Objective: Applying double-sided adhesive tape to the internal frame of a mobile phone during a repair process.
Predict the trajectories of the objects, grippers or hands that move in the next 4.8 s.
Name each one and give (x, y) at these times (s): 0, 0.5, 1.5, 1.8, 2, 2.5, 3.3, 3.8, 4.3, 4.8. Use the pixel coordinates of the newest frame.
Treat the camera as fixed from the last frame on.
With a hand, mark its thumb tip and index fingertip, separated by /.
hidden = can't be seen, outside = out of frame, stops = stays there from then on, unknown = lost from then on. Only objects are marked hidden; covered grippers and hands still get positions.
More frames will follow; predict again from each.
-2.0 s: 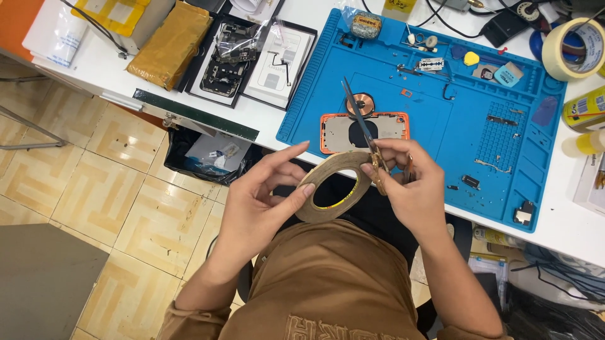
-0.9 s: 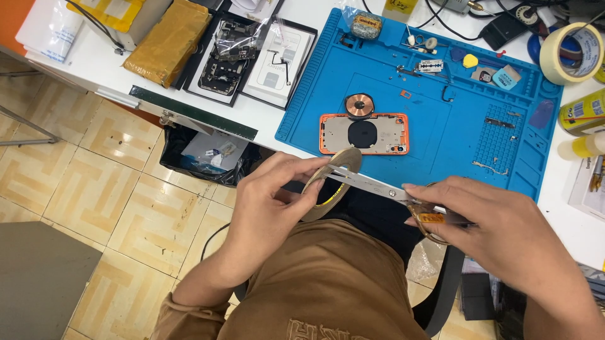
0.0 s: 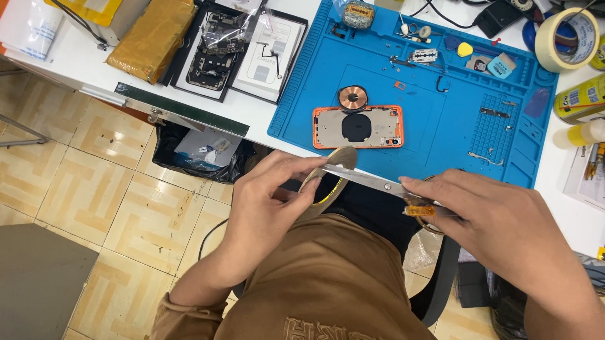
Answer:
thin brown double-sided tape roll: (326, 183) (328, 186) (298, 188) (301, 183) stops
metal scissors: (389, 187) (388, 189) outside stops
metal tweezers with orange-taped end: (428, 211) (426, 215) outside outside (577, 234) (418, 204) (422, 198) (430, 158) (407, 124) (407, 115)
left hand: (317, 181)/(327, 160) (319, 181)/(331, 162) (286, 174)/(277, 158) (300, 183)/(297, 172) (337, 196)/(337, 191) (342, 176)/(363, 169) (344, 175)/(365, 166) (359, 129)/(356, 103) (361, 130)/(363, 95) (361, 130)/(363, 98)
right hand: (436, 211)/(408, 181) (439, 212)/(410, 184) (604, 200)/outside unknown

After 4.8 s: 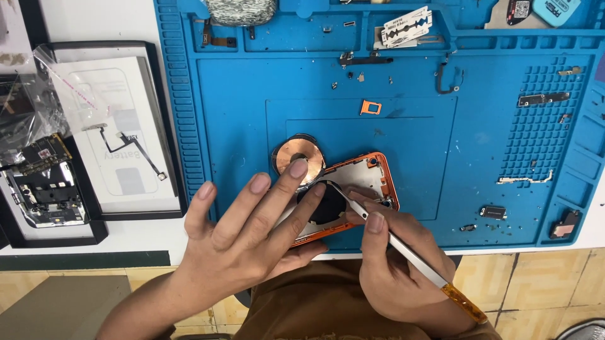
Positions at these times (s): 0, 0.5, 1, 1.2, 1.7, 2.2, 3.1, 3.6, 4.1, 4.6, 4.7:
thin brown double-sided tape roll: (277, 246) (277, 246) (277, 246) (277, 246) (277, 246) (286, 250) outside outside outside outside outside
metal scissors: outside outside outside outside outside outside outside outside outside outside (600, 335)
metal tweezers with orange-taped end: (408, 251) (411, 252) (412, 253) (426, 262) (470, 329) outside hidden hidden hidden hidden hidden
left hand: (334, 250)/(318, 187) (334, 252)/(321, 185) (337, 250)/(331, 177) (337, 251)/(330, 177) (344, 282)/(349, 225) (280, 274)/(252, 257) outside outside outside outside outside
right hand: (372, 217)/(365, 203) (378, 214)/(372, 208) (376, 216)/(374, 206) (402, 233)/(388, 226) (437, 310)/(409, 299) outside outside outside outside outside outside

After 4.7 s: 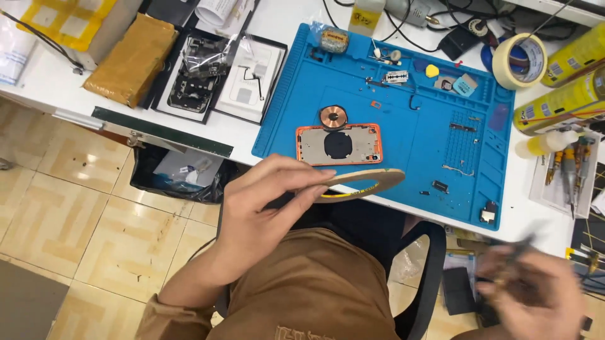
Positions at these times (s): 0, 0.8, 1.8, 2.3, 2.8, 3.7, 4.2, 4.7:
thin brown double-sided tape roll: (354, 185) (336, 203) (332, 209) (336, 210) (346, 212) (303, 247) (339, 256) (358, 253)
metal scissors: (510, 264) (411, 215) (404, 208) (403, 209) (388, 208) outside hidden hidden
metal tweezers with orange-taped end: hidden (464, 253) (460, 233) (457, 231) (443, 230) hidden hidden hidden
left hand: (322, 190)/(329, 176) (323, 200)/(325, 182) (323, 203)/(326, 184) (327, 203)/(330, 184) (333, 204)/(338, 188) (290, 249)/(308, 217) (329, 256)/(347, 228) (342, 247)/(350, 217)
right hand: (482, 280)/(502, 251) (459, 253)/(431, 207) (459, 240)/(417, 199) (453, 243)/(418, 198) (435, 242)/(408, 210) outside unknown

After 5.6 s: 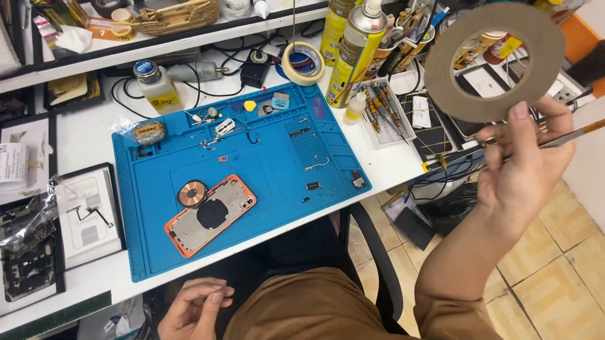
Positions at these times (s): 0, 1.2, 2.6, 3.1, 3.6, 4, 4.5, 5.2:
metal tweezers with orange-taped end: (562, 139) hidden (273, 258) (259, 236) (211, 163) stops
left hand: (222, 287)/(223, 285) (190, 282)/(199, 280) (215, 277)/(215, 268) (207, 270)/(204, 261) (183, 239)/(165, 221) (195, 237)/(172, 209) (193, 232)/(175, 208) (193, 230)/(176, 207)
right hand: (515, 106)/(531, 106) (314, 101)/(326, 101) (267, 259)/(255, 255) (256, 235)/(244, 239) (191, 177)/(195, 190) (194, 180)/(196, 190) (190, 182)/(194, 190) (188, 181)/(192, 189)

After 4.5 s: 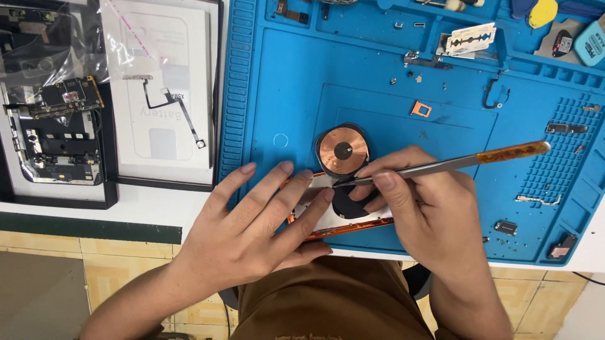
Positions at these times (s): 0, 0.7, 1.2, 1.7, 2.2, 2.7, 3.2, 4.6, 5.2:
metal tweezers with orange-taped end: (441, 165) (441, 169) (438, 178) (525, 302) (471, 322) (482, 297) (482, 252) (468, 251) (469, 251)
left hand: (338, 253)/(325, 195) (340, 252)/(326, 194) (342, 251)/(328, 192) (350, 257)/(348, 193) (357, 267)/(359, 207) (358, 263)/(357, 207) (357, 249)/(351, 192) (389, 253)/(382, 178) (387, 253)/(383, 179)
right hand: (380, 173)/(365, 173) (380, 174)/(364, 172) (378, 181)/(364, 176) (481, 277)/(453, 246) (427, 283)/(434, 271) (439, 246)/(434, 240) (430, 217)/(426, 203) (417, 210)/(415, 200) (418, 210)/(416, 199)

